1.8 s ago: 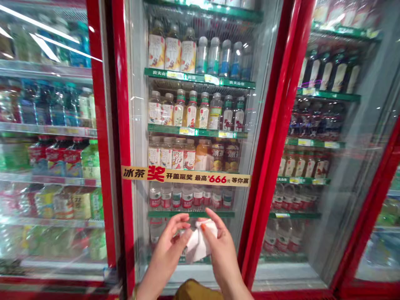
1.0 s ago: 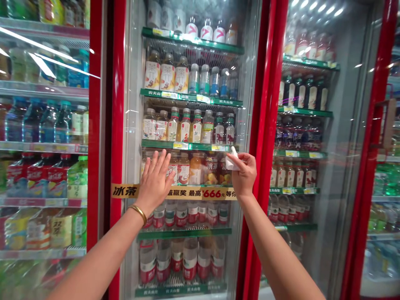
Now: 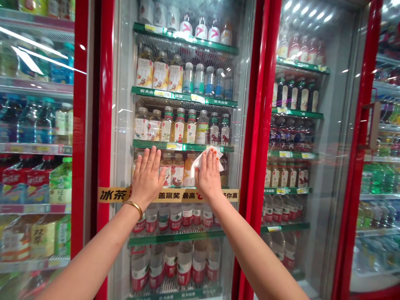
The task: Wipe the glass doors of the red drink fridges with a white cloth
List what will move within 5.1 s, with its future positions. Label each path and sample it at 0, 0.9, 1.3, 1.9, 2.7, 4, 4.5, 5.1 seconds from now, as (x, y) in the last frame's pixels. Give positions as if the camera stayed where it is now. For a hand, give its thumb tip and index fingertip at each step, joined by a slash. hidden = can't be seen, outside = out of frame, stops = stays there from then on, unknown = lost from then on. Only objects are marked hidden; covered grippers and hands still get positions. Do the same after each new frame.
white cloth: (206, 163) (212, 168) (216, 168) (229, 171) (213, 166) (170, 167) (155, 163) (141, 163)
left hand: (165, 170)/(159, 150) (180, 165)/(177, 145) (180, 166)/(176, 145) (180, 166)/(177, 145) (165, 168)/(156, 146) (139, 182)/(121, 158) (142, 190)/(119, 160) (139, 194)/(117, 159)
right hand: (197, 171)/(206, 152) (201, 177)/(208, 158) (206, 176)/(217, 154) (214, 173)/(225, 155) (194, 175)/(198, 153) (155, 177)/(153, 157) (141, 176)/(138, 156) (127, 180)/(121, 159)

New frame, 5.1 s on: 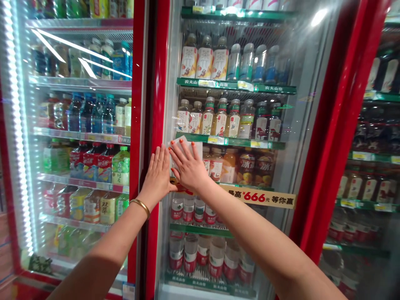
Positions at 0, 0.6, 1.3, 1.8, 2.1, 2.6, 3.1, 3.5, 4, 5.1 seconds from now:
white cloth: (186, 154) (211, 160) (236, 159) (262, 165) (291, 167) (284, 185) (268, 189) (255, 187) (215, 186) (181, 215)
left hand: (181, 184)/(167, 148) (190, 186)/(175, 152) (210, 177)/(199, 149) (212, 172)/(205, 149) (212, 173)/(206, 149) (211, 178)/(206, 154) (202, 196)/(195, 173) (188, 202)/(181, 179) (177, 208)/(170, 186) (165, 219)/(162, 197)
right hand: (174, 169)/(170, 149) (200, 169)/(194, 150) (220, 168)/(221, 148) (245, 176)/(247, 158) (271, 171)/(280, 154) (263, 195)/(270, 179) (249, 200)/(253, 184) (236, 200)/(240, 183) (200, 201)/(198, 182) (171, 232)/(163, 219)

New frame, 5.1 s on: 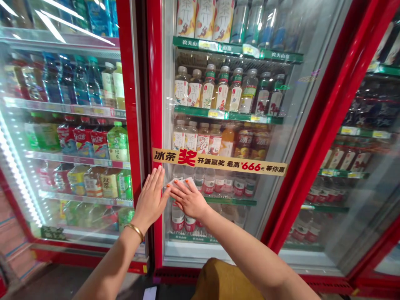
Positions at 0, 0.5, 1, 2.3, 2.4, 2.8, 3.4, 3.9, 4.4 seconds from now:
white cloth: (182, 187) (178, 187) (200, 176) (247, 165) (262, 167) (262, 156) (276, 141) (275, 137) (274, 131)
left hand: (169, 188)/(164, 169) (168, 180)/(163, 162) (174, 183)/(170, 165) (197, 170)/(194, 150) (197, 169)/(194, 149) (204, 153)/(198, 132) (205, 152)/(196, 129) (204, 152)/(196, 128) (207, 149)/(202, 124)
right hand: (174, 200)/(166, 190) (168, 197)/(161, 184) (188, 184)/(185, 169) (234, 171)/(242, 157) (248, 167)/(262, 153) (244, 161)/(253, 145) (258, 142)/(272, 124) (264, 135)/(280, 116) (264, 130)/(283, 110)

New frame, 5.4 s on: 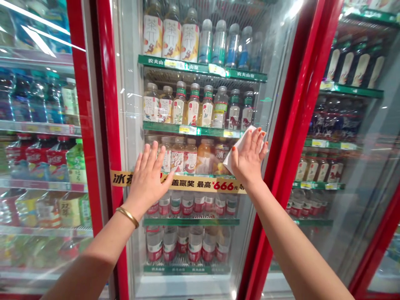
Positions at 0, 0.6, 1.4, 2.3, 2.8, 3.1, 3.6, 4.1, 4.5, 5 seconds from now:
white cloth: (244, 150) (222, 142) (212, 168) (167, 160) (156, 174) (153, 145) (144, 143) (154, 151) (225, 147) (241, 151)
left hand: (172, 171)/(164, 145) (156, 170)/(146, 145) (154, 172)/(147, 148) (147, 171)/(141, 147) (129, 176)/(129, 150) (128, 180)/(125, 153) (128, 179)/(113, 152) (134, 176)/(126, 150) (145, 172)/(130, 146) (161, 164)/(150, 139)
right hand: (233, 150)/(252, 131) (203, 147)/(216, 126) (198, 177)/(199, 160) (154, 178)/(150, 157) (143, 185)/(134, 165) (137, 160)/(132, 138) (129, 156)/(121, 133) (140, 164)/(131, 143) (211, 146)/(227, 128) (229, 153)/(240, 135)

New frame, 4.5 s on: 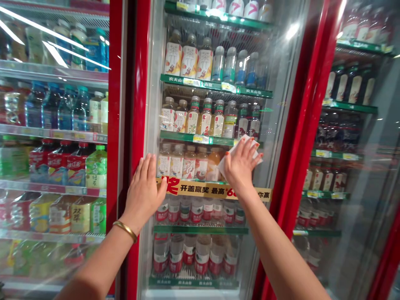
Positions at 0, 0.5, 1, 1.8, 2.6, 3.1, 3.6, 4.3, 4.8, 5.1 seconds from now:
white cloth: (238, 156) (253, 159) (262, 164) (256, 171) (241, 155) (218, 153) (196, 171) (179, 196) (196, 203) (223, 199)
left hand: (165, 177)/(155, 153) (179, 170)/(172, 147) (190, 172)/(181, 148) (228, 168)/(231, 148) (201, 172)/(200, 149) (192, 176)/(189, 154) (171, 188)/(167, 166) (149, 208)/(148, 183) (148, 212)/(144, 186) (167, 210)/(168, 185)
right hand: (225, 154)/(240, 138) (241, 161)/(252, 144) (247, 166)/(257, 148) (243, 175)/(251, 159) (224, 162)/(230, 143) (201, 166)/(203, 145) (183, 183)/(185, 163) (167, 210)/(164, 191) (186, 212)/(187, 195) (211, 203)/(223, 189)

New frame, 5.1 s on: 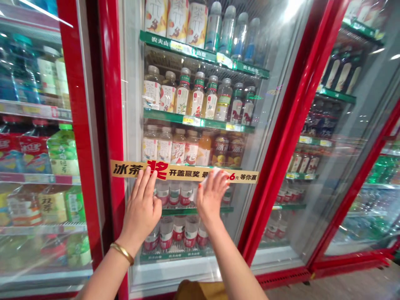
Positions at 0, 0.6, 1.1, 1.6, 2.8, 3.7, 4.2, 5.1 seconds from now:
white cloth: (213, 182) (178, 183) (153, 200) (158, 201) (214, 173) (243, 181) (245, 180) (238, 199)
left hand: (155, 195)/(155, 170) (148, 202)/(144, 177) (129, 212)/(128, 186) (128, 215)/(123, 189) (163, 209)/(163, 185) (181, 204)/(186, 182) stops
right hand: (201, 186)/(214, 172) (168, 197)/(164, 179) (145, 213)/(131, 200) (149, 213)/(139, 197) (197, 184)/(204, 166) (229, 184)/(236, 170) (234, 182)/(244, 168) (227, 199)/(234, 186)

